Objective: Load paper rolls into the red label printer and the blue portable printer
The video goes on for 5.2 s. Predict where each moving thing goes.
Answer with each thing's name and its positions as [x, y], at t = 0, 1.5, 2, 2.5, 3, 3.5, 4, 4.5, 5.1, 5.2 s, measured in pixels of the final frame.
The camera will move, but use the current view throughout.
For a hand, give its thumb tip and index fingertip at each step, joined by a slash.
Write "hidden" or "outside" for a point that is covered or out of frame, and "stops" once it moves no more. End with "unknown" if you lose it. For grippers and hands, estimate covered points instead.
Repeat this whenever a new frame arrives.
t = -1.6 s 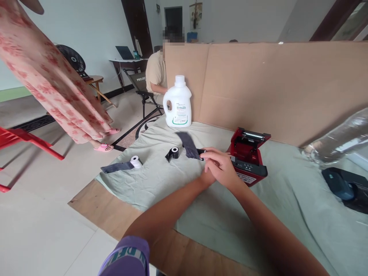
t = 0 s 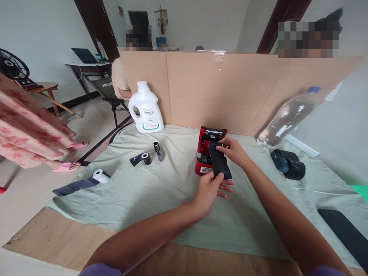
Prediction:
black paper roll with white core: [216, 146] [210, 149] [209, 150] [212, 153] hidden hidden hidden hidden hidden hidden
thin, nearly used-up black paper roll: [157, 149] [157, 149] [157, 149] [157, 149] [157, 149] [157, 149] [156, 148] [155, 152] [153, 157] [153, 157]
left hand: [226, 172]/[227, 178] [218, 170]/[218, 178] [211, 161]/[218, 173] [212, 168]/[212, 179] [212, 170]/[213, 183] [189, 152]/[185, 160] [158, 146]/[157, 143] [183, 145]/[179, 137] [204, 152]/[210, 147] [204, 150]/[210, 151]
right hand: [216, 147]/[219, 144] [211, 148]/[205, 147] [209, 152]/[206, 151] [224, 130]/[222, 132] [223, 154]/[224, 143] [222, 154]/[222, 143] [222, 154]/[222, 144] [222, 154]/[222, 144] [224, 155]/[223, 148] [225, 156]/[222, 149]

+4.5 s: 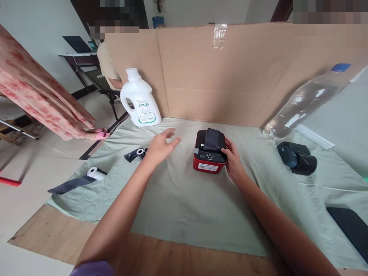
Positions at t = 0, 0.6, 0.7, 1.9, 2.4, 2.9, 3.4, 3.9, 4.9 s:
red label printer: [210, 152] [211, 152] [210, 152] [145, 128] stops
blue portable printer: [296, 158] [296, 158] [296, 158] [296, 158] [300, 158] [287, 156] [207, 151] [207, 156] [207, 157]
left hand: [179, 140]/[176, 131] [202, 147]/[209, 142] [202, 146]/[209, 146] [136, 130]/[140, 118] [193, 189]/[203, 176] unknown
right hand: [223, 149]/[223, 137] [225, 151]/[224, 142] [226, 152]/[223, 143] [145, 137]/[156, 116] [263, 145]/[273, 139] [274, 154]/[288, 142] [195, 157]/[209, 140] [218, 147]/[219, 139] [218, 149]/[219, 142]

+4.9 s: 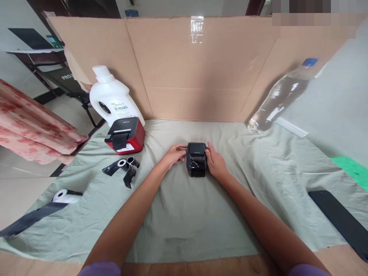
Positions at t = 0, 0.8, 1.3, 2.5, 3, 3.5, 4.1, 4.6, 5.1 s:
blue portable printer: [197, 159] [197, 162] [199, 163] [195, 159] [191, 158] [188, 158] [187, 158] [193, 156] [197, 160]
white paper roll with dark tail: [66, 197] [66, 197] [66, 197] [66, 197] [66, 197] [66, 197] [39, 200] [183, 151] [197, 147]
black paper roll with long curled tail: hidden hidden hidden [197, 148] [118, 152] [87, 188] stops
right hand: [207, 150]/[207, 142] [208, 150]/[208, 143] [208, 151]/[204, 146] [197, 152]/[197, 150] [115, 158]/[118, 153] [70, 194]/[74, 184] [50, 205]/[38, 206] [191, 152]/[192, 149] [202, 146]/[202, 144]

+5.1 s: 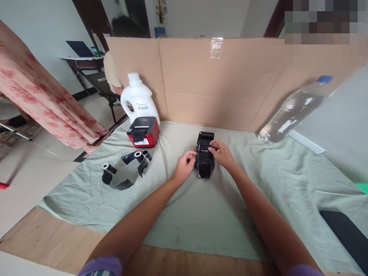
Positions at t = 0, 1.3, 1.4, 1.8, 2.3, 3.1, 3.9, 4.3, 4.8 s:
blue portable printer: [205, 156] [205, 158] [205, 158] [204, 158] [205, 158] [204, 157] [282, 155] [286, 157] [284, 156]
left hand: [195, 158]/[197, 156] [201, 173]/[207, 173] [201, 173]/[207, 172] [200, 172]/[207, 170] [199, 172]/[206, 168] [199, 161]/[196, 148] [288, 166]/[270, 145] [294, 169]/[275, 149] [140, 120]/[143, 120]
right hand: [210, 148]/[210, 146] [209, 152]/[207, 146] [208, 151]/[206, 145] [208, 152]/[206, 146] [207, 152]/[208, 144] [214, 157]/[210, 151] [291, 159]/[286, 150] [298, 162]/[297, 154] [217, 144]/[214, 138]

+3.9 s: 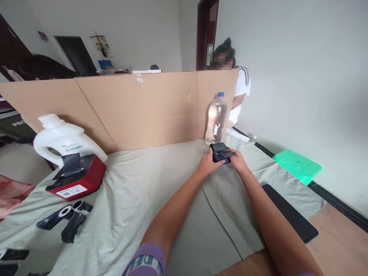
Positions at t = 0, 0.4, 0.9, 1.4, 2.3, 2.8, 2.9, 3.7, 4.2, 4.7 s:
red label printer: [78, 178] [78, 178] [78, 178] [83, 173] [164, 173] [163, 173] [162, 173] stops
black paper roll with white core: hidden hidden hidden hidden hidden hidden hidden [161, 169] [161, 166] [111, 172]
left hand: [224, 162]/[211, 147] [230, 161]/[216, 149] [48, 170]/[57, 168] [59, 179]/[66, 176] [150, 187]/[153, 178] [148, 185]/[153, 179] [147, 185]/[153, 180] [150, 191]/[156, 187] [146, 192]/[153, 189] [119, 177]/[123, 163]
right hand: [226, 154]/[222, 148] [232, 155]/[231, 148] [157, 164]/[155, 159] unknown

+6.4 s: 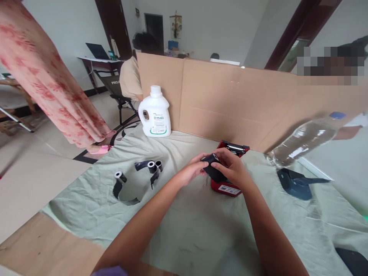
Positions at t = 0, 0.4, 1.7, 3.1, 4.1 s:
black paper roll with white core: [210, 160] [149, 165] [133, 176] stops
black paper roll with white core: [152, 166] hidden [186, 163] [233, 166] [230, 165]
left hand: [209, 162]/[212, 157] [199, 166]/[210, 175] [194, 161]/[205, 170] [238, 196]/[235, 200] [238, 185]/[240, 197]
right hand: [212, 162]/[212, 156] [145, 167]/[150, 162] [191, 168]/[180, 159] [237, 171]/[231, 163] [232, 167]/[226, 161]

